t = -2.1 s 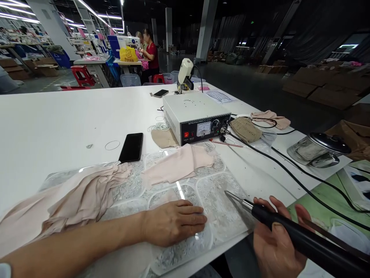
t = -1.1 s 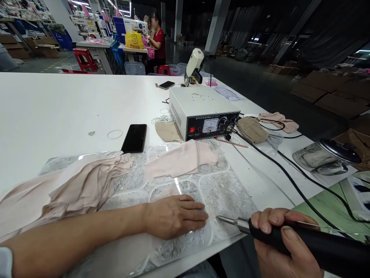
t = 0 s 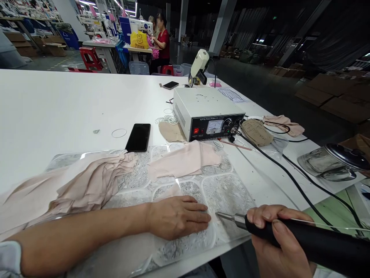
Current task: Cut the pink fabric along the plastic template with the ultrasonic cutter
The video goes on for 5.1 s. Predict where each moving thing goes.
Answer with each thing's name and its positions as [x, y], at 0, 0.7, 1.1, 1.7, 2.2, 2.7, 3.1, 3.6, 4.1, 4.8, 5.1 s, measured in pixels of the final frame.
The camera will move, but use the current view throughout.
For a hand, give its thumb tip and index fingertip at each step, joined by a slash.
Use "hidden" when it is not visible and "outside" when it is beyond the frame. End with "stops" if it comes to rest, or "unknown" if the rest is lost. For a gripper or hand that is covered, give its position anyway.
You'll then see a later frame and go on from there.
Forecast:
black-handled ultrasonic cutter: [309, 242] [310, 245] [305, 242] [313, 254] [316, 258] [319, 260] [307, 252] [306, 249] [305, 263] [292, 260] [289, 259]
sheer pink fabric piece: [142, 244] [142, 244] [142, 244] [142, 244] [142, 244] [137, 240] [147, 236] stops
left hand: [199, 231]/[207, 228] [199, 231]/[206, 228] [199, 232]/[206, 228] [200, 232]/[206, 228] [199, 231]/[206, 228] [193, 228]/[202, 223] [189, 232]/[205, 227] stops
right hand: [273, 219]/[284, 220] [261, 216]/[270, 217] [256, 215]/[266, 216] [266, 227]/[276, 228] [267, 229]/[278, 230] [273, 228]/[282, 226] [274, 229]/[282, 224] [271, 225]/[282, 223] [277, 241]/[288, 236] [264, 236]/[275, 234] [260, 235]/[272, 232]

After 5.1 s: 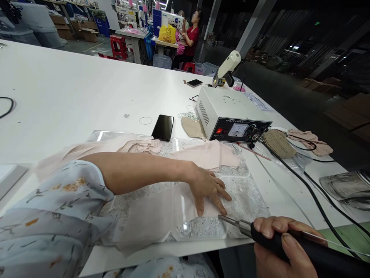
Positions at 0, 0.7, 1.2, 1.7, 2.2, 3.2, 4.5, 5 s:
black-handled ultrasonic cutter: [309, 255] [302, 252] [294, 250] [287, 250] [278, 250] hidden [292, 210] [288, 211]
sheer pink fabric piece: [166, 211] [166, 211] [166, 211] [166, 211] [166, 211] [171, 210] [176, 212] [176, 210]
left hand: [201, 218]/[222, 220] [202, 217]/[222, 221] [201, 217]/[223, 221] [202, 217]/[222, 220] [201, 219]/[221, 219] [197, 220]/[204, 204] [193, 205]/[204, 193] [194, 204]/[209, 191]
right hand: [280, 230]/[293, 230] [274, 233]/[286, 233] [268, 231]/[278, 234] [259, 227]/[273, 233] [253, 228]/[265, 234] unknown

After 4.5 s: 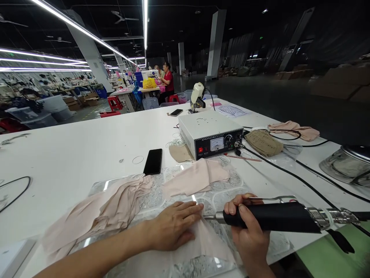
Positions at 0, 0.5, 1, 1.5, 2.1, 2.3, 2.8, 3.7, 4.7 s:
black-handled ultrasonic cutter: [273, 217] [268, 219] [269, 224] [268, 227] [265, 226] [265, 221] [255, 214] [253, 211] [256, 197]
right hand: [240, 203]/[244, 199] [238, 206]/[241, 203] [240, 210]/[244, 207] [239, 210]/[244, 208] [238, 209]/[244, 207] [239, 204]/[249, 204] [230, 200]/[238, 198] [227, 198]/[234, 197] [227, 188]/[234, 188]

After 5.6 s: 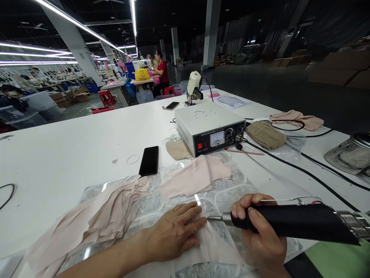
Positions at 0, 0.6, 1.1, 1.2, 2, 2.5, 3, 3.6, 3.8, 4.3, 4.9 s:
black-handled ultrasonic cutter: [286, 221] [292, 229] [289, 226] [289, 225] [290, 228] [290, 229] [275, 220] [280, 219] [288, 225] [279, 217] [279, 218]
left hand: [201, 245]/[206, 221] [204, 251]/[208, 221] [205, 254]/[209, 222] [205, 254]/[206, 221] stops
right hand: [250, 205]/[255, 206] [252, 211]/[256, 215] [254, 209]/[260, 209] [253, 208]/[259, 210] [251, 210]/[256, 214] [250, 210]/[254, 214] [242, 203]/[247, 203] [243, 203]/[250, 205] [249, 207]/[257, 208] [240, 202]/[247, 204] [240, 202]/[247, 205]

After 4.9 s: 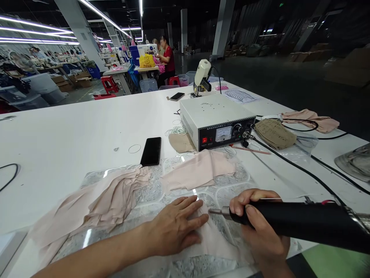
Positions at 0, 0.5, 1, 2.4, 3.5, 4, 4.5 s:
black-handled ultrasonic cutter: [288, 220] [287, 223] [306, 230] [339, 259] hidden hidden outside
sheer pink fabric piece: [178, 251] [178, 251] [177, 237] [178, 237] [167, 251] stops
left hand: [201, 242]/[208, 218] [201, 242]/[208, 217] [200, 241]/[208, 216] [203, 253]/[211, 240] [208, 263]/[211, 241] [218, 273]/[216, 245] outside/[220, 246]
right hand: [245, 200]/[253, 203] [245, 204]/[253, 208] [268, 214]/[272, 215] [287, 238]/[286, 232] unknown

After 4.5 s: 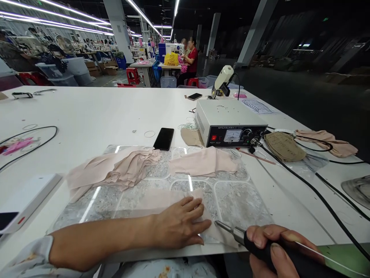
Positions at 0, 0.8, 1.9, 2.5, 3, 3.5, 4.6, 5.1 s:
black-handled ultrasonic cutter: [301, 263] [290, 244] [291, 244] [304, 254] [314, 262] [323, 277] [312, 268] [297, 254]
sheer pink fabric piece: [165, 216] [165, 216] [165, 216] [165, 216] [166, 210] stops
left hand: [205, 245]/[210, 223] [205, 247]/[210, 223] [204, 247]/[210, 223] [203, 247]/[210, 223] [198, 234]/[206, 219] [201, 241]/[211, 226] [204, 254]/[212, 229] [205, 256]/[211, 229]
right hand: [268, 234]/[281, 241] [252, 214]/[262, 214] [251, 216]/[261, 217] [262, 224]/[272, 226] [275, 235]/[285, 235] [281, 245]/[291, 248] [266, 236]/[280, 243] [255, 225]/[267, 230]

